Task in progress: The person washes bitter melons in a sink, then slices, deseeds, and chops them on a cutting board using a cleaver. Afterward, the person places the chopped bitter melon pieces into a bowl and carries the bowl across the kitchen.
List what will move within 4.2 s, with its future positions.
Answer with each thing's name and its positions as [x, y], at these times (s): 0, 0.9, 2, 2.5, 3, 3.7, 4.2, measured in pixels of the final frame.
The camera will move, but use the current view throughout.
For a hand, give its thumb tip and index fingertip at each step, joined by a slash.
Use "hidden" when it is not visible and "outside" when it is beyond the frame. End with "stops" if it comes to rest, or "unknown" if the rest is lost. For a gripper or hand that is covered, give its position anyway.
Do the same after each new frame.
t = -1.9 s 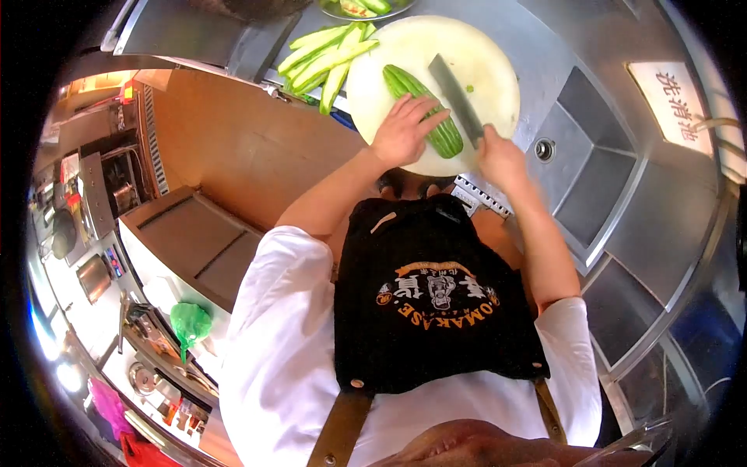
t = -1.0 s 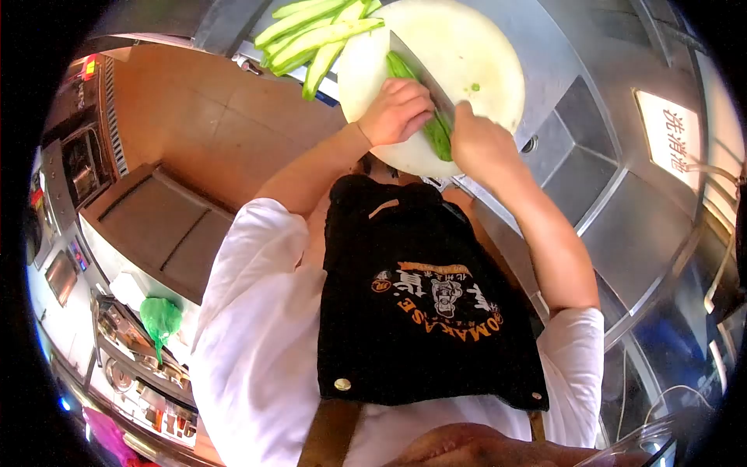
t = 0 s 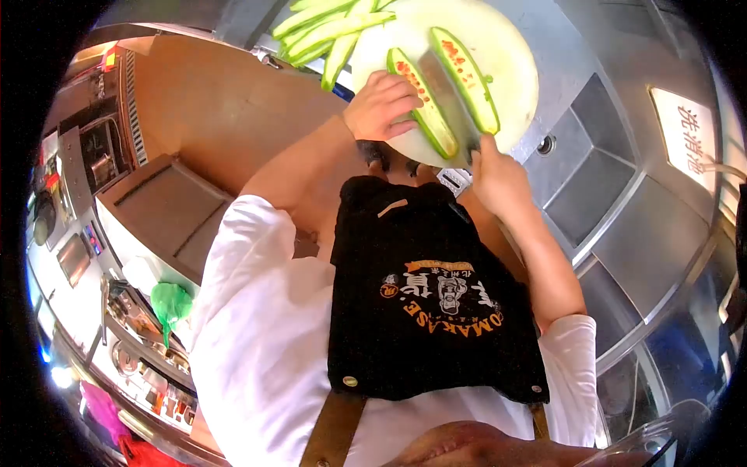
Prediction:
steel cleaver: [455, 105] [437, 107] [505, 138] [505, 161] [498, 135] [479, 144] [457, 156]
green bitter melon: [423, 103] [420, 107] [439, 112] [462, 120] [460, 118] [453, 121] [458, 126]
left hand: [411, 123]/[420, 105] [409, 121]/[411, 108] [437, 135]/[463, 117] [476, 143]/[491, 121] [475, 143]/[488, 115] [438, 129]/[448, 97] [439, 128]/[450, 99]
right hand: [479, 161]/[483, 147] [466, 152]/[475, 146] [524, 188]/[529, 185] [500, 187]/[494, 189] [495, 164]/[496, 167] [480, 172]/[473, 171] [454, 177]/[451, 178]

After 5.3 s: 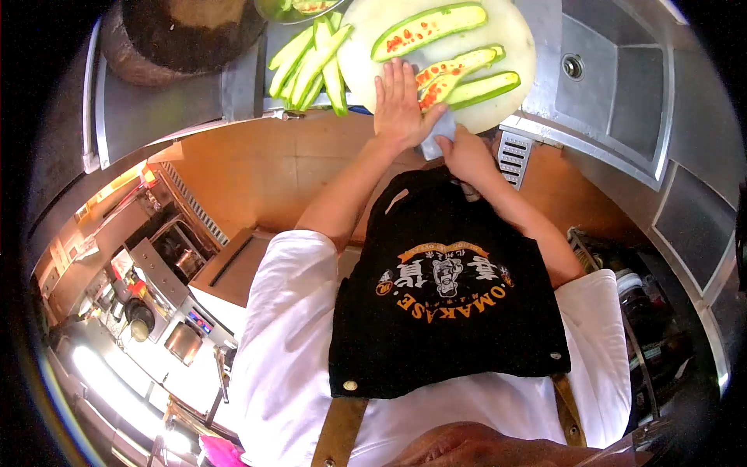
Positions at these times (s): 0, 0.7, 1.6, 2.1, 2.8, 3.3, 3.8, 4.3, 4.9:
steel cleaver: [434, 123] [461, 73] [539, 79] [486, 41] [419, 58] [411, 62] [455, 64] [534, 86] [533, 87]
green bitter melon: [455, 88] [456, 82] [328, 37] [338, 47] stops
bitter melon half: [428, 28] [428, 28] [428, 28] [448, 72] [446, 69] [437, 67] [446, 68] [452, 64] [454, 80]
left hand: [443, 107]/[403, 65] [373, 29]/[343, 4] [393, 41]/[385, 13] [450, 85]/[457, 59] [444, 84]/[440, 72] [444, 82]/[439, 65] [446, 83]/[442, 70] [466, 79]/[466, 44] [492, 87]/[486, 60]
right hand: [437, 138]/[449, 134] [480, 109]/[484, 102] [549, 116]/[549, 109] [542, 73]/[526, 52] [504, 63]/[448, 53] [485, 66]/[428, 56] [560, 100]/[508, 74] [583, 113]/[565, 94] [548, 117]/[542, 118]

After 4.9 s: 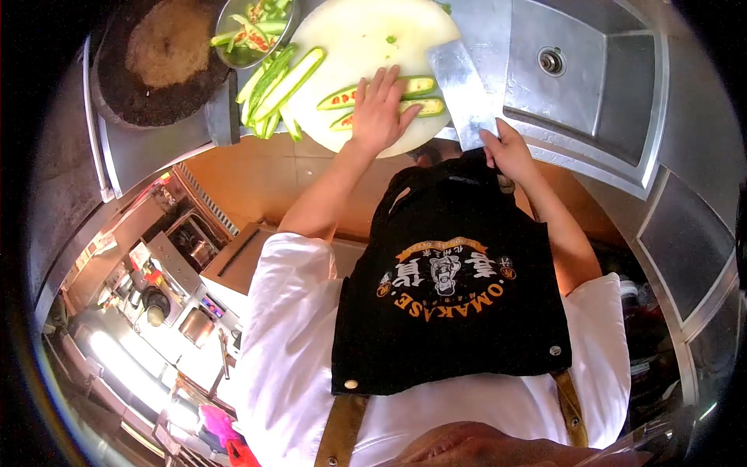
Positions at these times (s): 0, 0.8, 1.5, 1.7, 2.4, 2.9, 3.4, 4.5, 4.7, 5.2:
steel cleaver: [466, 98] [449, 112] [422, 109] [425, 114] [396, 133] [375, 130] [366, 139] [303, 104] [427, 72] [445, 42]
bitter melon half: [383, 103] [378, 108] [370, 107] [377, 109] [378, 108] [367, 101] [353, 91] [342, 85] [342, 85] [332, 83]
left hand: [417, 107]/[409, 79] [417, 106]/[412, 78] [398, 109]/[370, 72] [375, 121]/[362, 92] [383, 129]/[356, 92] [368, 131]/[333, 96] [366, 127]/[327, 94] [246, 46]/[220, 43] [350, 93]/[326, 64] [343, 115]/[332, 91]
right hand: [481, 130]/[479, 130] [457, 142]/[458, 139] [429, 137]/[435, 141] [432, 143]/[438, 145] [399, 161]/[408, 164] [377, 157]/[388, 159] [364, 157]/[382, 158] [334, 130]/[341, 116] [446, 113]/[448, 101] [478, 71]/[480, 59]

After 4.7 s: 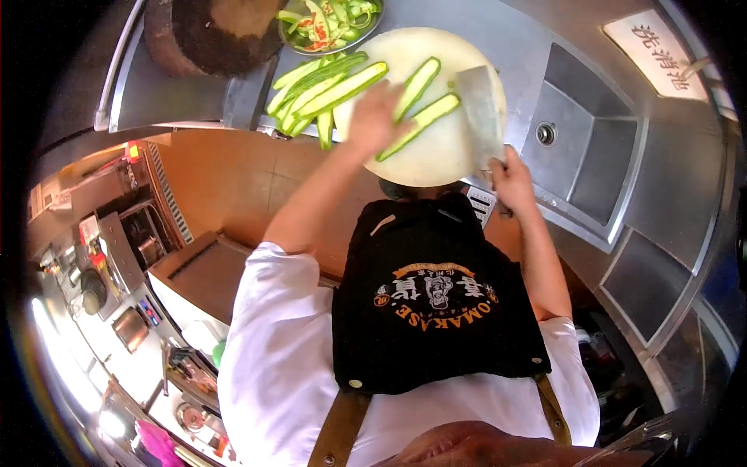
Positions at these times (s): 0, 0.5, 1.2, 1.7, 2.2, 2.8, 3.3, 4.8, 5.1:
steel cleaver: [482, 121] [490, 101] [469, 126] [479, 102] [466, 87] [452, 92] [440, 82] [394, 117] [488, 139]
green bitter melon: [336, 86] [336, 86] [347, 75] [407, 121] [417, 128] [414, 120] [410, 123] [409, 114] [426, 103]
bitter melon half: [417, 109] [395, 103] [394, 109] [403, 97] [408, 108] [409, 103] [409, 106] [416, 101] [429, 90]
left hand: [408, 118]/[398, 84] [391, 136]/[389, 110] [339, 93]/[340, 69] [401, 137]/[390, 88] [418, 145]/[393, 107] [428, 129]/[404, 96] [420, 146]/[388, 103] [386, 143]/[361, 115] [409, 100]/[393, 71]
right hand: [490, 159]/[490, 150] [511, 132]/[512, 123] [478, 163]/[481, 157] [488, 143]/[492, 129] [485, 130]/[482, 113] [481, 128]/[476, 110] [473, 127]/[478, 121] [433, 155]/[433, 142] [481, 169]/[480, 171]

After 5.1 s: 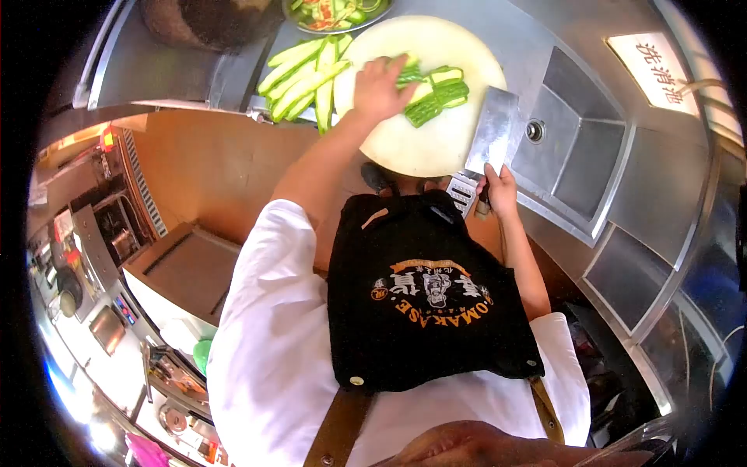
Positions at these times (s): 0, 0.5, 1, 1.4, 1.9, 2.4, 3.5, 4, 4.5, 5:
steel cleaver: [491, 134] [448, 131] [497, 102] [467, 74] hidden hidden hidden hidden [480, 367] [453, 131]
stainless steel bowl: [336, 9] [336, 9] outside [324, 83] [370, 397] [363, 466] [359, 440] [364, 422] [395, 378] [347, 8]
left hand: [417, 89]/[403, 58] [451, 106]/[435, 70] [311, 11]/[311, 15] [301, 150]/[297, 141] [391, 393]/[392, 388] [368, 466]/[369, 465] [375, 436]/[377, 438] [367, 413]/[365, 414] [363, 376]/[365, 381] [298, 29]/[296, 34]
right hand: [483, 163]/[481, 164] [443, 153]/[440, 153] [490, 146]/[496, 128] [490, 109]/[478, 89] [384, 247]/[365, 239] [432, 328]/[429, 325] [394, 371]/[394, 367] [370, 419]/[361, 417] [484, 324]/[488, 315] [501, 122]/[505, 101]

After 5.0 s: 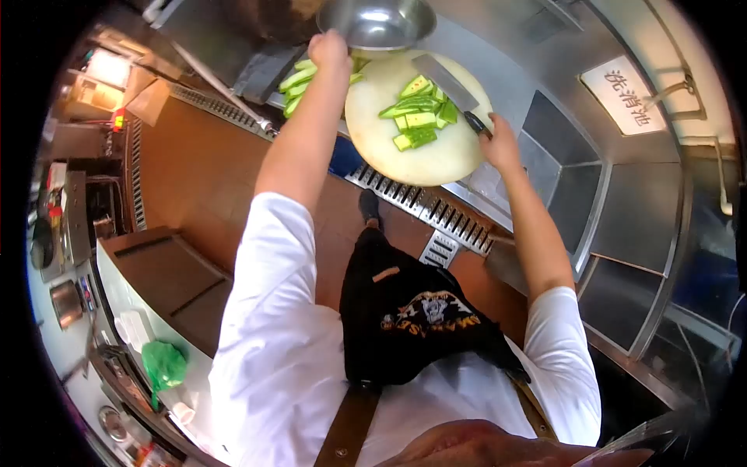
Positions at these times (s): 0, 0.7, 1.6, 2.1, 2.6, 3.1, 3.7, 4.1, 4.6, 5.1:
steel cleaver: [451, 88] [482, 100] [479, 47] [429, 51] outside [423, 44] [433, 62] [450, 60] [469, 47] [465, 36]
green bitter melon: [419, 112] [430, 100] [425, 85] [425, 78] [369, 17] stops
bunch of bitter melon strips: [302, 84] [302, 84] [302, 84] [302, 84] [324, 82] [321, 82] [325, 75] [330, 66] [415, 110] [403, 107]
left hand: [335, 29]/[333, 32] [443, 128]/[439, 95] [428, 55]/[421, 36] [442, 91]/[440, 69] [342, 68]/[336, 48] [336, 100]/[333, 76] [331, 87]/[321, 74] [325, 74]/[317, 66] [420, 122]/[419, 89] [417, 128]/[412, 82]
right hand: [489, 131]/[492, 114] [470, 188]/[467, 198] [472, 144]/[465, 148] [429, 140]/[424, 141] [447, 98]/[444, 105] [442, 152]/[439, 157] [438, 159]/[433, 160] [447, 163]/[444, 162] [469, 154]/[474, 154] [463, 148]/[469, 149]

